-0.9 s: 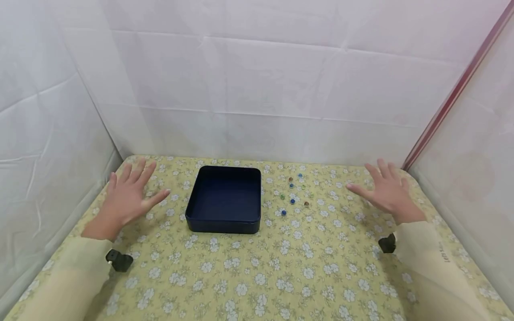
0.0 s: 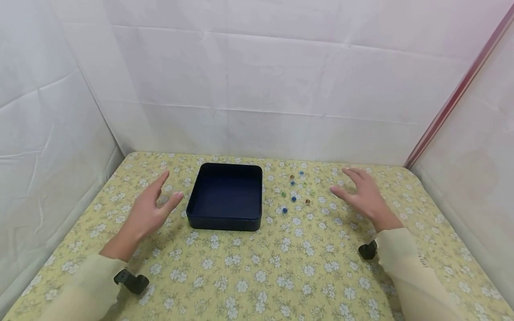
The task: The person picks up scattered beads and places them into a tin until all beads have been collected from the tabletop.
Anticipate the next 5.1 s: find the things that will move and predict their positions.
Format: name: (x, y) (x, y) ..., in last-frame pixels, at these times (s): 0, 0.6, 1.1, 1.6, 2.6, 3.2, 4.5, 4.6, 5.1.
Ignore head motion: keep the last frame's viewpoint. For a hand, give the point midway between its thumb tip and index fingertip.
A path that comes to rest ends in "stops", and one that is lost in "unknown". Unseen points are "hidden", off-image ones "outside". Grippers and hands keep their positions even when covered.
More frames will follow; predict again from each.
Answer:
left hand: (174, 181) (187, 191) (196, 199) stops
right hand: (329, 178) (318, 178) (307, 183) (303, 188) (303, 192) (305, 193) (304, 193) stops

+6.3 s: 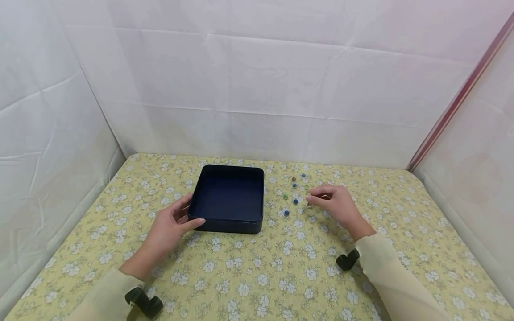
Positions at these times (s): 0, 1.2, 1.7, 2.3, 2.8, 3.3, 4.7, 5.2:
yellow-green glass bead: (309, 194) (293, 190) (287, 189) (281, 187) (273, 187) (266, 187) (250, 183) (243, 182)
right hand: (299, 195) (285, 191) (279, 190) (272, 188) (266, 188) (260, 188) (244, 185) (237, 184)

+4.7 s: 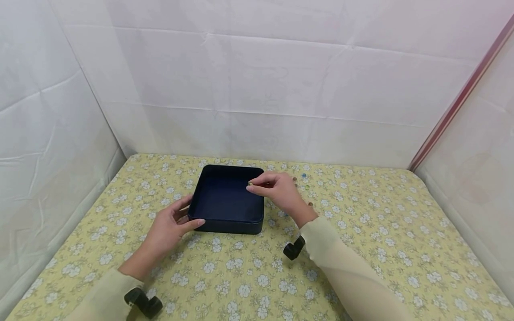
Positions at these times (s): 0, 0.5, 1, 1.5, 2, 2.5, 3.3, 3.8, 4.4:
yellow-green glass bead: (251, 184) (243, 182) (235, 182) (226, 181) (220, 182) (218, 185) (216, 192) (218, 195) (220, 203)
right hand: (245, 185) (237, 184) (230, 184) (222, 183) (217, 184) (214, 186) (213, 193) stops

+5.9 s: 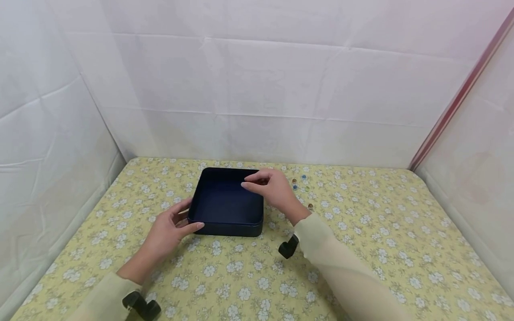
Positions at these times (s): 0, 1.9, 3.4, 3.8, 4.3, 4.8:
right hand: (240, 182) (284, 193) (300, 200) (300, 202) stops

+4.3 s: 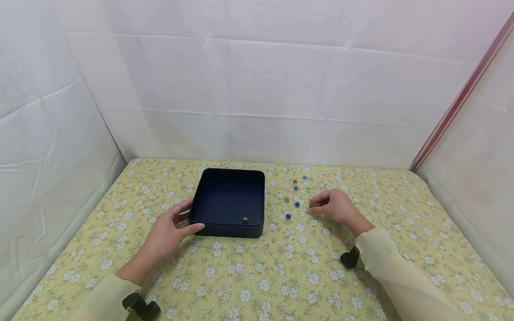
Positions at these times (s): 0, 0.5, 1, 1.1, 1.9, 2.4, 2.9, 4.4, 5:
amber glass bead: (311, 207) (311, 207) (311, 206) (311, 207) (306, 204) (299, 201) (295, 198) (281, 197) (275, 195)
right hand: (301, 205) (301, 207) (302, 207) (302, 207) (297, 204) (291, 202) (287, 199) (273, 196) (267, 195)

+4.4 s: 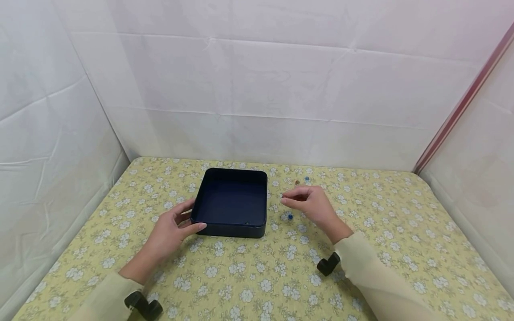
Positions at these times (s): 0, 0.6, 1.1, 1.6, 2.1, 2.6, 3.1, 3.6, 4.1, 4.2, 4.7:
amber glass bead: (284, 197) (277, 195) (272, 194) (265, 192) (258, 190) (249, 188) (242, 184) (238, 183) (233, 182) (233, 182) (228, 182)
right hand: (276, 197) (269, 196) (265, 194) (259, 193) (252, 190) (243, 189) (237, 187) (232, 185) (228, 185) (227, 185) (222, 185)

